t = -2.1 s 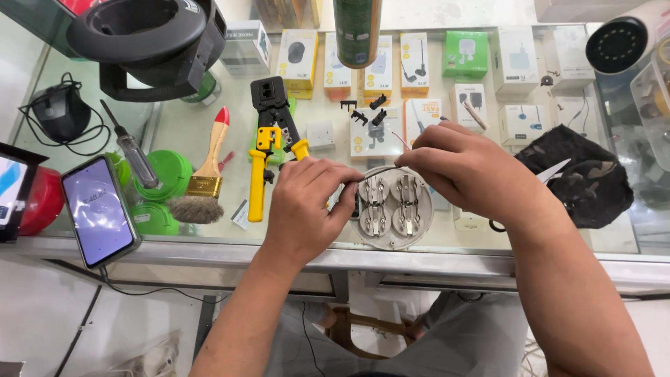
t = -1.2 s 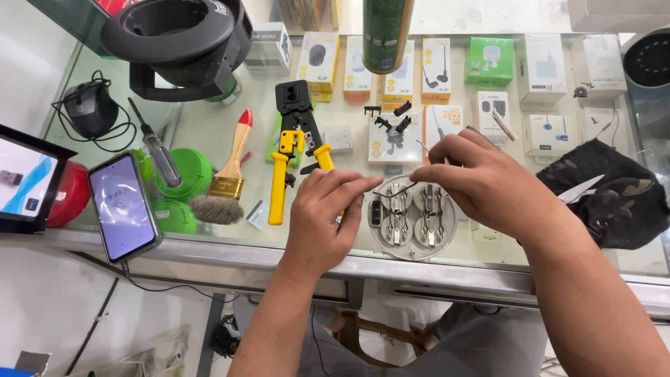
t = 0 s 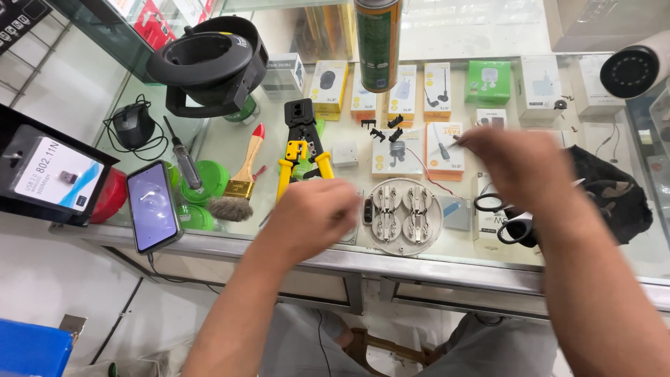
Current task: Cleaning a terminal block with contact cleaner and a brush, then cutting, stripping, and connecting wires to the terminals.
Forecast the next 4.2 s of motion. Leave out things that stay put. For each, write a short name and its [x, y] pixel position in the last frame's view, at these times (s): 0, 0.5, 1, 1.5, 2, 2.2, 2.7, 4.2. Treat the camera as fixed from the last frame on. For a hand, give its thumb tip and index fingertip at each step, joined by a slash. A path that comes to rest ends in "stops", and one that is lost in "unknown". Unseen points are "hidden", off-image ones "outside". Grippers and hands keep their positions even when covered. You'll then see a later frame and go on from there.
short black wire: [456, 142] [513, 88] [476, 123] [422, 175] [455, 144] [419, 163] [417, 168] [359, 121]
left hand: [366, 205]/[349, 218] [260, 249]/[260, 244] [245, 203]/[236, 182] [405, 188]/[413, 177] [318, 172]/[310, 192] [317, 194]/[316, 199] [342, 213]/[343, 210] [323, 138]/[338, 125]
right hand: [455, 151]/[441, 152] [532, 103]/[520, 96] unknown

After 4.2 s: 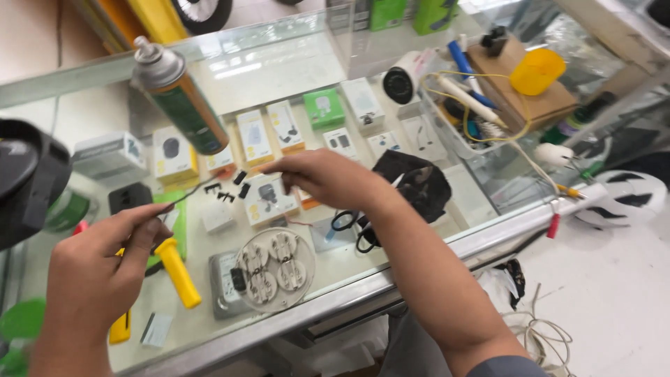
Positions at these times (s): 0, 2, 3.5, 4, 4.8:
short black wire: [188, 194] [223, 196] [236, 131] [218, 179] [214, 188]
teal lighter: hidden hidden [194, 173] [194, 201] [199, 198]
left hand: [152, 225]/[166, 206] [195, 201]/[194, 201] [199, 175]/[216, 181] [190, 177]/[211, 211] [193, 178]/[213, 208]
right hand: [292, 179]/[270, 176] [394, 79]/[408, 62] [252, 144]/[245, 146] [237, 177]/[223, 187] [234, 185]/[220, 195]

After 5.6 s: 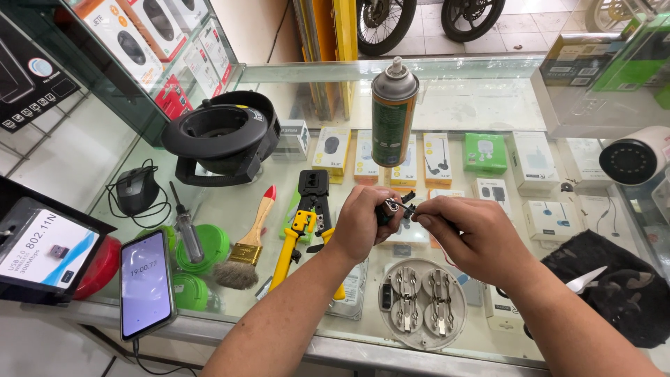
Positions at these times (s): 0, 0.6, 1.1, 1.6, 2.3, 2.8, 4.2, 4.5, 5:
short black wire: [408, 208] [408, 209] [408, 207] [407, 206] [409, 208] [407, 205] [428, 223] [455, 181] [448, 219]
teal lighter: [387, 209] [388, 211] [383, 208] [381, 208] [386, 210] [376, 208] [381, 228] [372, 238] [372, 238]
left hand: [390, 189]/[393, 223] [393, 191]/[394, 225] [388, 188]/[389, 221] [387, 187]/[390, 219] [391, 190]/[393, 221] [385, 188]/[392, 215] [381, 241]/[379, 228] [358, 177]/[368, 171] [332, 157]/[344, 157]
right hand: [425, 212]/[410, 217] [425, 212]/[410, 216] [424, 211]/[410, 215] [423, 211]/[410, 216] [423, 212]/[410, 217] [425, 212]/[413, 217] [448, 224]/[438, 242] [462, 182]/[456, 193] [458, 219]/[448, 222]

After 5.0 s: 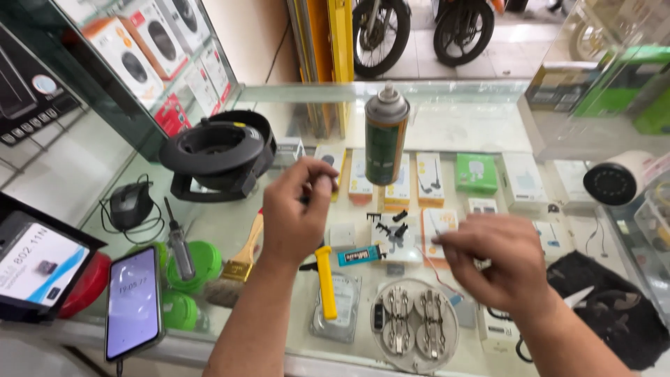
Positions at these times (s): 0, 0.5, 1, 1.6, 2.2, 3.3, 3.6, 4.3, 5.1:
short black wire: [435, 241] [413, 233] [408, 231] [427, 215] [409, 226] [412, 230] [415, 220] [411, 229] [400, 269]
left hand: [324, 178]/[335, 179] [383, 234]/[396, 228] [396, 232]/[401, 229] [356, 201]/[371, 189] [391, 222]/[402, 218] [354, 200]/[358, 198] [388, 219]/[398, 196] [386, 210]/[391, 210] outside/[370, 303]
right hand: [444, 241]/[435, 244] [427, 240]/[420, 234] [421, 239]/[417, 232] [442, 219]/[432, 224] [426, 227]/[415, 232] [429, 230]/[421, 240] [433, 220]/[423, 227] [428, 226]/[416, 231] [411, 265]/[413, 269]

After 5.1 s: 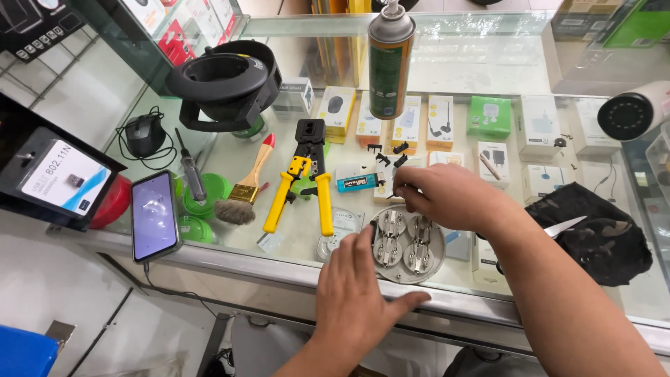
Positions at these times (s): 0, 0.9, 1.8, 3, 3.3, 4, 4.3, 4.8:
short black wire: [394, 196] [381, 184] [381, 192] [382, 194] [381, 194] [374, 198] [379, 198] [383, 197]
round white socket terminal block: [406, 245] [386, 225] [384, 227] [376, 229] [380, 228] [383, 238] [386, 238] [389, 237]
left hand: [425, 290]/[362, 224] [394, 252]/[357, 203] [392, 254]/[357, 204] [378, 255]/[351, 199] [419, 256]/[357, 193] [409, 281]/[352, 201] [411, 280]/[356, 201] [413, 276]/[358, 200]
right hand: [404, 191]/[407, 196] [400, 185]/[387, 190] [403, 187]/[385, 193] [403, 189]/[385, 195] [401, 187]/[384, 195] [395, 202]/[376, 202] [396, 205]/[379, 201] [397, 202]/[383, 199]

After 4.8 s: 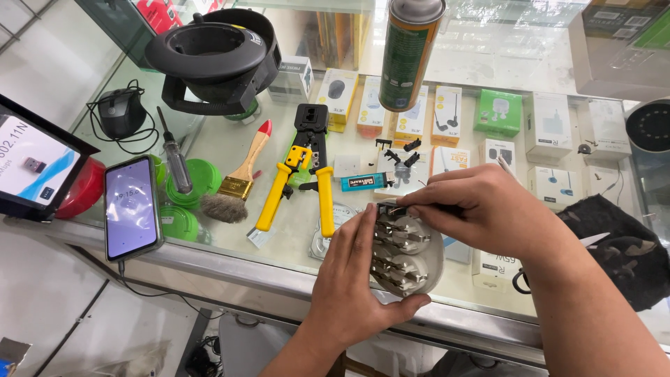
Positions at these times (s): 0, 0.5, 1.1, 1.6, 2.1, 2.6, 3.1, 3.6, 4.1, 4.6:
short black wire: [399, 205] [395, 204] [390, 200] [394, 198] [394, 205] [395, 204] [395, 206] [389, 205] [391, 221] [391, 226]
round white socket terminal block: [404, 251] [401, 249] [395, 242] [392, 241] [391, 241] [392, 241] [392, 245] [390, 244] [395, 247] [401, 255]
left hand: [427, 295]/[370, 207] [426, 294]/[368, 206] [430, 274]/[368, 203] [430, 269]/[368, 203] [430, 272]/[369, 208] [430, 274]/[370, 210] [431, 272]/[371, 208] [426, 278]/[365, 208] [422, 289]/[364, 221] [425, 306]/[365, 224]
right hand: [416, 212]/[399, 207] [415, 210]/[398, 205] [404, 203]/[401, 202] [410, 196]/[403, 200] [400, 202]/[404, 211] [400, 202]/[406, 211] [398, 203]/[410, 209] [395, 205]/[401, 208] [402, 226]/[406, 226] [403, 233]/[408, 232]

